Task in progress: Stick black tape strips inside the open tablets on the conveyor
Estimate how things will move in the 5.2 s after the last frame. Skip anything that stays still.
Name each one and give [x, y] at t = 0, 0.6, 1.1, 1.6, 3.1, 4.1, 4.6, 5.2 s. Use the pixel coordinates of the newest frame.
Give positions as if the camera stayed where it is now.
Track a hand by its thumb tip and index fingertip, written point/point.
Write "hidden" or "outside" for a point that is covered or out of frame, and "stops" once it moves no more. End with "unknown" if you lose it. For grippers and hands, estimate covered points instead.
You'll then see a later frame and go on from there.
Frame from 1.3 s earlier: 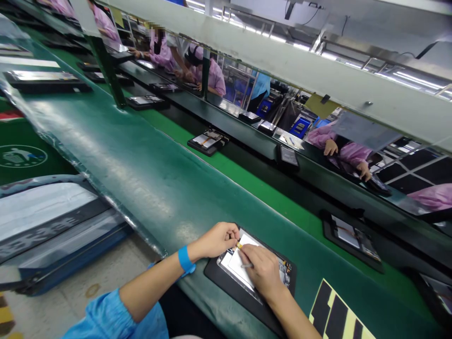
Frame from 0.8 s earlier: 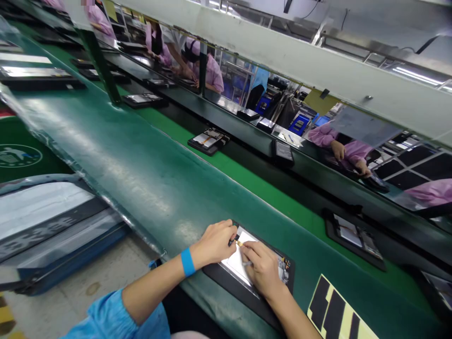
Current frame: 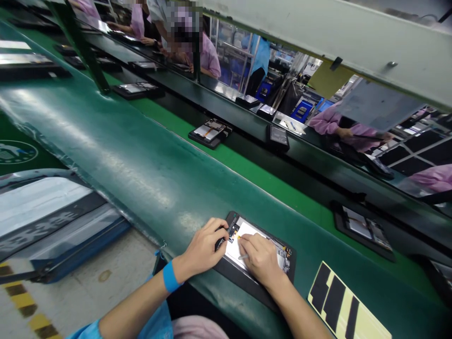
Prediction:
metal tweezers: [243, 256] [243, 257] [243, 257] [244, 256] hidden [348, 305] [334, 291] [337, 291]
left hand: [222, 239]/[227, 243] [229, 248]/[236, 238] [228, 249]/[236, 238] [230, 253]/[238, 237] [234, 260]/[239, 236] [305, 325]/[306, 296] [315, 324]/[318, 295] [315, 324]/[320, 296]
right hand: [243, 242]/[238, 244] [241, 243]/[237, 243] [241, 243]/[236, 242] [242, 242]/[236, 241] [241, 232]/[241, 237] [337, 295]/[332, 297] [329, 284]/[324, 286] [330, 284]/[327, 288]

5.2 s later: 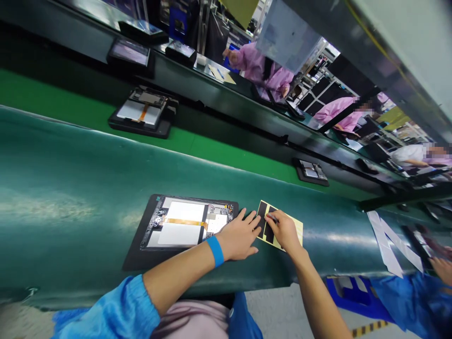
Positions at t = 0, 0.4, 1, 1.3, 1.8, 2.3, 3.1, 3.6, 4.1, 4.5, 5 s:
small black tape strip: hidden hidden [272, 211] [272, 211] [272, 211] [274, 213] [263, 225] hidden hidden hidden hidden
metal tweezers: [272, 218] [271, 219] [271, 222] [272, 222] [272, 220] [278, 221] [278, 226] [244, 215] [169, 222] [173, 216] [175, 217]
left hand: [259, 250]/[261, 229] [258, 250]/[260, 229] [258, 250]/[261, 228] [258, 251]/[261, 228] [257, 251]/[260, 228] [258, 250]/[261, 228] [266, 239]/[269, 225] unknown
right hand: [267, 216]/[266, 219] [268, 214]/[266, 218] [268, 219]/[265, 219] [268, 218]/[267, 216] [269, 216]/[268, 219] [274, 218]/[273, 223] [273, 223]/[272, 228] [235, 213]/[233, 218] [162, 223]/[164, 224] [164, 217]/[170, 221] [166, 215]/[171, 220]

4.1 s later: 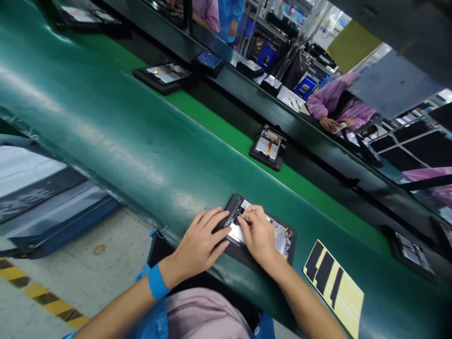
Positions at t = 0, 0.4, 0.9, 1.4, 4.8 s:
open tablet on black foam tray: [256, 235] [254, 236] [252, 235] [253, 235] [400, 219]
open tablet on black tray with pale patches: [268, 146] [268, 146] [268, 146] [268, 146] [302, 184]
metal tweezers: [245, 219] [247, 216] [249, 218] [255, 215] hidden
left hand: [225, 238]/[232, 231] [230, 241]/[237, 227] [231, 239]/[238, 223] [235, 238]/[242, 218] unknown
right hand: [241, 218]/[239, 219] [243, 213]/[242, 218] [244, 213]/[243, 218] [250, 212]/[250, 211] [293, 196]/[293, 204]

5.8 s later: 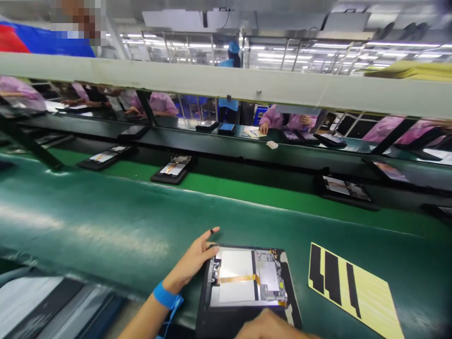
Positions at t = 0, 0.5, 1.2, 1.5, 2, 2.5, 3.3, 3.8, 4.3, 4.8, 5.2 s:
small black tape strip: [212, 231] [214, 260] hidden hidden hidden hidden hidden hidden hidden hidden hidden
metal tweezers: hidden [238, 284] [232, 283] [232, 282] [229, 286] [229, 287] [227, 286] [227, 288] [228, 288] hidden hidden
left hand: [219, 247]/[217, 228] [215, 271]/[218, 270] [216, 262]/[215, 271] [216, 268]/[216, 270] [212, 277]/[219, 269] [213, 290]/[223, 271] [215, 287]/[223, 270] [214, 288]/[222, 271] [215, 289]/[224, 270] [220, 295]/[224, 271] [221, 295]/[223, 271]

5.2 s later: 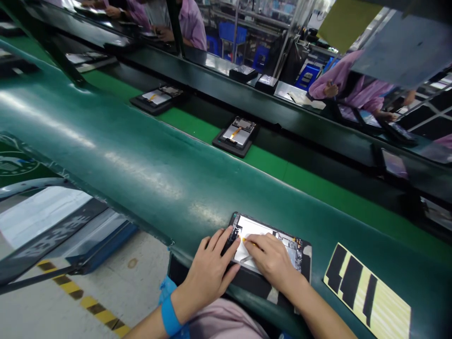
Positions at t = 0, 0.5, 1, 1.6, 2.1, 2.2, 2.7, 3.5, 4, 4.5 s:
left hand: [237, 261]/[241, 240] [240, 269]/[242, 240] [236, 264]/[241, 239] [235, 262]/[241, 240] [235, 262]/[240, 239] [234, 261]/[239, 239] [234, 261]/[240, 239] [233, 262]/[239, 241] [235, 267]/[244, 254] [242, 272]/[249, 265]
right hand: [251, 248]/[244, 245] [249, 254]/[243, 243] [247, 252]/[243, 239] [248, 253]/[242, 240] [244, 255]/[242, 241] [244, 254]/[241, 240] [247, 252]/[240, 240] [248, 230]/[249, 234] [237, 257]/[233, 254] [245, 254]/[239, 257]

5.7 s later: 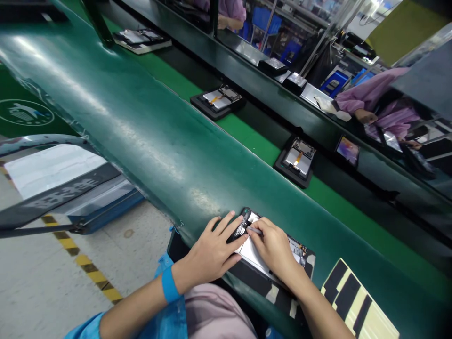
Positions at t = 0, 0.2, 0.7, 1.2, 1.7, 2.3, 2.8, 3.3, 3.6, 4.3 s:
open tablet on black tray with pale patches: [272, 260] [273, 258] [272, 256] [265, 241] [262, 223] [263, 224] [264, 219] [269, 232] [267, 217] [306, 184]
open tablet on black foam tray: [297, 160] [297, 160] [297, 160] [297, 160] [343, 173] [345, 164] [344, 167] [301, 179] [260, 195] [213, 212]
metal tweezers: [254, 229] [254, 229] [295, 257] [321, 228] hidden hidden hidden hidden hidden hidden
left hand: [238, 253]/[248, 236] [238, 253]/[248, 234] [245, 259]/[256, 233] [239, 260]/[261, 237] [237, 240]/[255, 220] [237, 240]/[255, 220] [239, 235]/[257, 214] [220, 196]/[229, 181] unknown
right hand: [251, 230]/[251, 236] [253, 227]/[253, 231] [289, 254]/[286, 251] [312, 222]/[310, 222] [313, 196]/[320, 187] [315, 178]/[318, 182] [322, 169]/[325, 181] [294, 200]/[287, 196] [223, 254]/[231, 225] [291, 196]/[291, 186]

